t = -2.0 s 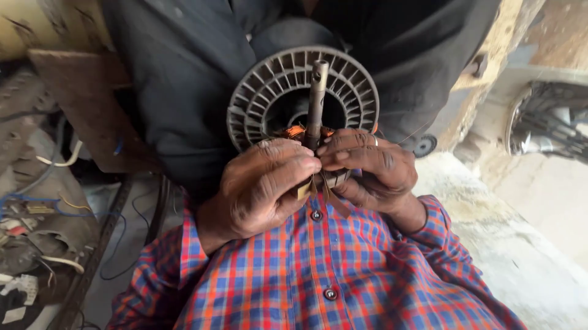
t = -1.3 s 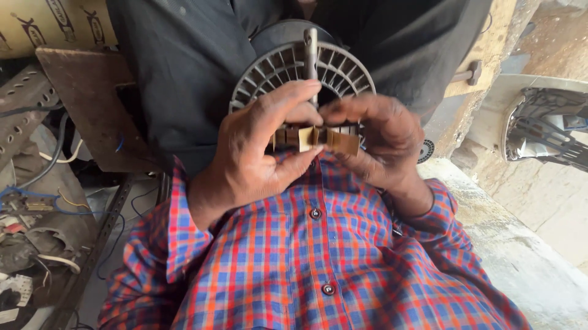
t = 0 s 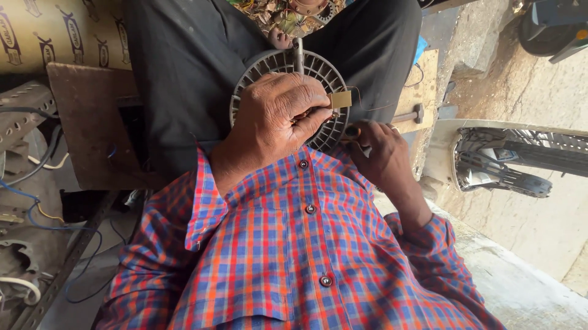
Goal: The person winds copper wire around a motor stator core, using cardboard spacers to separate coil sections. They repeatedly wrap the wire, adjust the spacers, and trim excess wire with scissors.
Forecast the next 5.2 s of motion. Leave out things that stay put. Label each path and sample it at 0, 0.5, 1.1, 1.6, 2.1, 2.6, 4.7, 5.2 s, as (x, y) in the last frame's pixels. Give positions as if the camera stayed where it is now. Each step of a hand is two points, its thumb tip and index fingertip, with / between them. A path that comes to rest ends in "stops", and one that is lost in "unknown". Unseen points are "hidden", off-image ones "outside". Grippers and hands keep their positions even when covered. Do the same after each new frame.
orange-handled scissors: (350, 136) (356, 160) (357, 171) hidden hidden hidden (362, 173) (362, 173)
left hand: (333, 113)/(325, 103) (332, 117)/(327, 95) (332, 122)/(333, 102) (320, 121)/(316, 112) (308, 130)/(309, 110) (306, 117)/(304, 109) (238, 55)/(232, 70) unknown
right hand: (349, 146)/(355, 126) (355, 170)/(360, 154) (362, 185)/(359, 161) (311, 115)/(317, 106) (310, 120)/(317, 107) (302, 122)/(308, 109) unknown

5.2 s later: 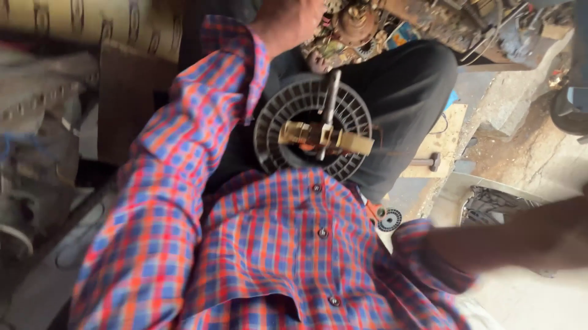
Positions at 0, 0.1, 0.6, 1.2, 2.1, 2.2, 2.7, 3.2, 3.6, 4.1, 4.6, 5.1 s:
orange-handled scissors: (371, 210) (371, 210) (371, 210) (363, 200) (370, 180) (372, 183) (341, 194) (340, 188) (342, 189) (354, 190) (362, 194) (366, 196)
tan cardboard strip: hidden hidden (339, 5) (345, 76) (356, 136) (346, 124) (355, 113) (359, 112) (354, 114) (362, 134) (360, 139) (352, 145)

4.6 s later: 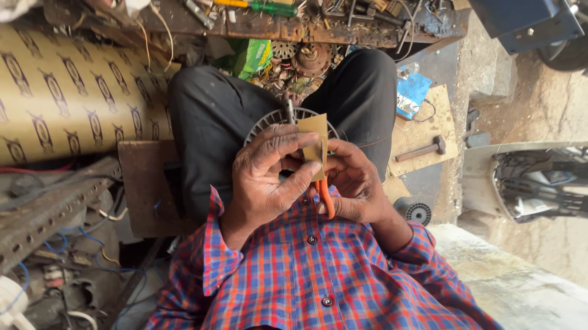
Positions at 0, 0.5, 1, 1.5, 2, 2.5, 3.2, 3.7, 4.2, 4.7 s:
orange-handled scissors: (323, 183) (325, 184) (324, 182) (325, 178) (330, 197) hidden hidden hidden hidden hidden
tan cardboard strip: (314, 143) (313, 150) (313, 161) (316, 172) (304, 156) (327, 189) (314, 172) (317, 171) (317, 167) (324, 159)
left hand: (316, 165)/(312, 137) (314, 171)/(314, 144) (308, 142)/(307, 127) (315, 150)/(313, 138) (279, 140)/(277, 133) (306, 178)/(301, 171) (320, 182)/(316, 163) (310, 178)/(316, 166) (308, 170)/(313, 158) (315, 167)/(323, 148)
right hand: (322, 208)/(322, 144) (320, 201)/(315, 149) (322, 200)/(313, 154) (323, 196)/(317, 153) (345, 214)/(332, 195) (341, 202)/(341, 185) (321, 176)/(322, 168) (325, 178)/(324, 164) (318, 178)/(324, 157) (321, 171)/(331, 146)

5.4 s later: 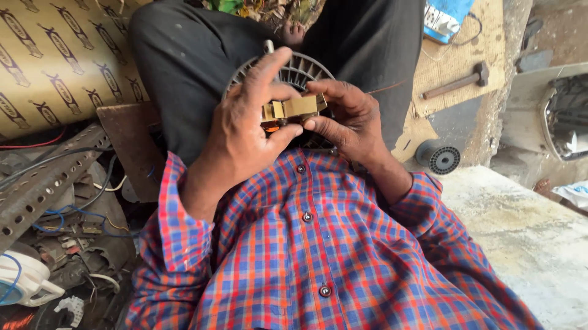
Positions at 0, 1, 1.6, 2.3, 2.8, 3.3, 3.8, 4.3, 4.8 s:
motor stator with shaft: (283, 112) hidden (289, 120) (282, 115) (276, 110) (271, 108) (271, 108) (271, 105) (278, 104)
tan cardboard strip: (320, 103) hidden hidden hidden (294, 103) (303, 96) (306, 93) (308, 90) (311, 87)
left hand: (308, 122)/(288, 44) (308, 102)/(306, 105) (289, 101)/(280, 112) (297, 124)/(291, 123) (304, 114)/(291, 50) (306, 109)/(296, 68) (302, 119)/(296, 99) (304, 111)/(300, 102) (283, 125)/(229, 64)
right hand: (310, 125)/(313, 83) (307, 120)/(308, 70) (292, 125)/(298, 71) (299, 124)/(298, 76) (295, 120)/(297, 86) (309, 114)/(309, 91) (313, 115)/(318, 82) (307, 107)/(310, 92) (321, 103)/(313, 67)

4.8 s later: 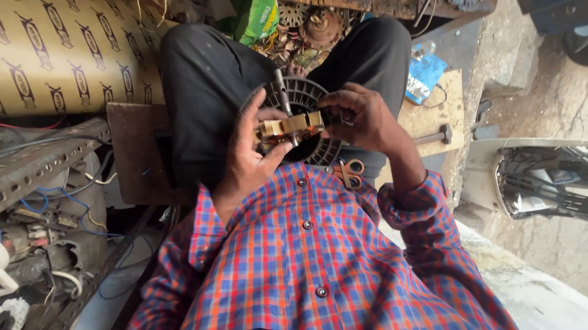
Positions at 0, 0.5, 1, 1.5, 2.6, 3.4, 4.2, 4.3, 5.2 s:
tan cardboard strip: (315, 120) (329, 130) hidden hidden (320, 118) stops
thin copper wire: hidden hidden hidden hidden (337, 102) (313, 110) (298, 115) (302, 146) (286, 142)
left hand: (293, 145)/(261, 88) (295, 140)/(289, 93) (305, 134)/(301, 122) (306, 132)/(301, 123) (227, 95)/(231, 83) (300, 106)/(293, 100) (313, 98)/(304, 88) (307, 111)/(313, 105) (291, 123)/(292, 120)
right hand: (324, 133)/(321, 103) (337, 97)/(330, 81) (312, 140)/(317, 120) (315, 132)/(327, 121) (335, 90)/(333, 94) (315, 119)/(321, 115) (321, 121)/(321, 114) (323, 165)/(319, 161) (335, 83)/(331, 78)

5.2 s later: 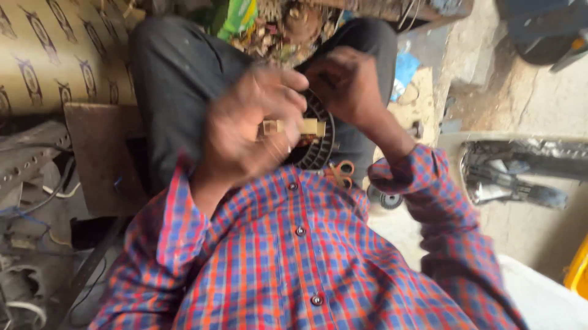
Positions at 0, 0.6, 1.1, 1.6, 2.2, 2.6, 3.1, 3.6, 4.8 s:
motor stator with shaft: (290, 129) (290, 129) (290, 129) (290, 129) (290, 129) (290, 129) (290, 129) (306, 133) (332, 151)
thin copper wire: (277, 147) hidden hidden hidden hidden (305, 87) hidden hidden hidden
left hand: (285, 129)/(286, 126) (290, 137)/(288, 132) (295, 150)/(295, 140) (304, 112)/(301, 99) (308, 116)/(306, 96) (308, 104)/(299, 96) (256, 139)/(241, 102) (269, 130)/(264, 100) (294, 144)/(289, 85)
right hand: (325, 85)/(322, 81) (328, 84)/(330, 80) (337, 109)/(346, 108) (336, 168)/(329, 160) (331, 154)/(326, 151) (315, 109)/(321, 112) (336, 88)/(344, 68) (334, 145)/(323, 131) (355, 170)/(344, 143)

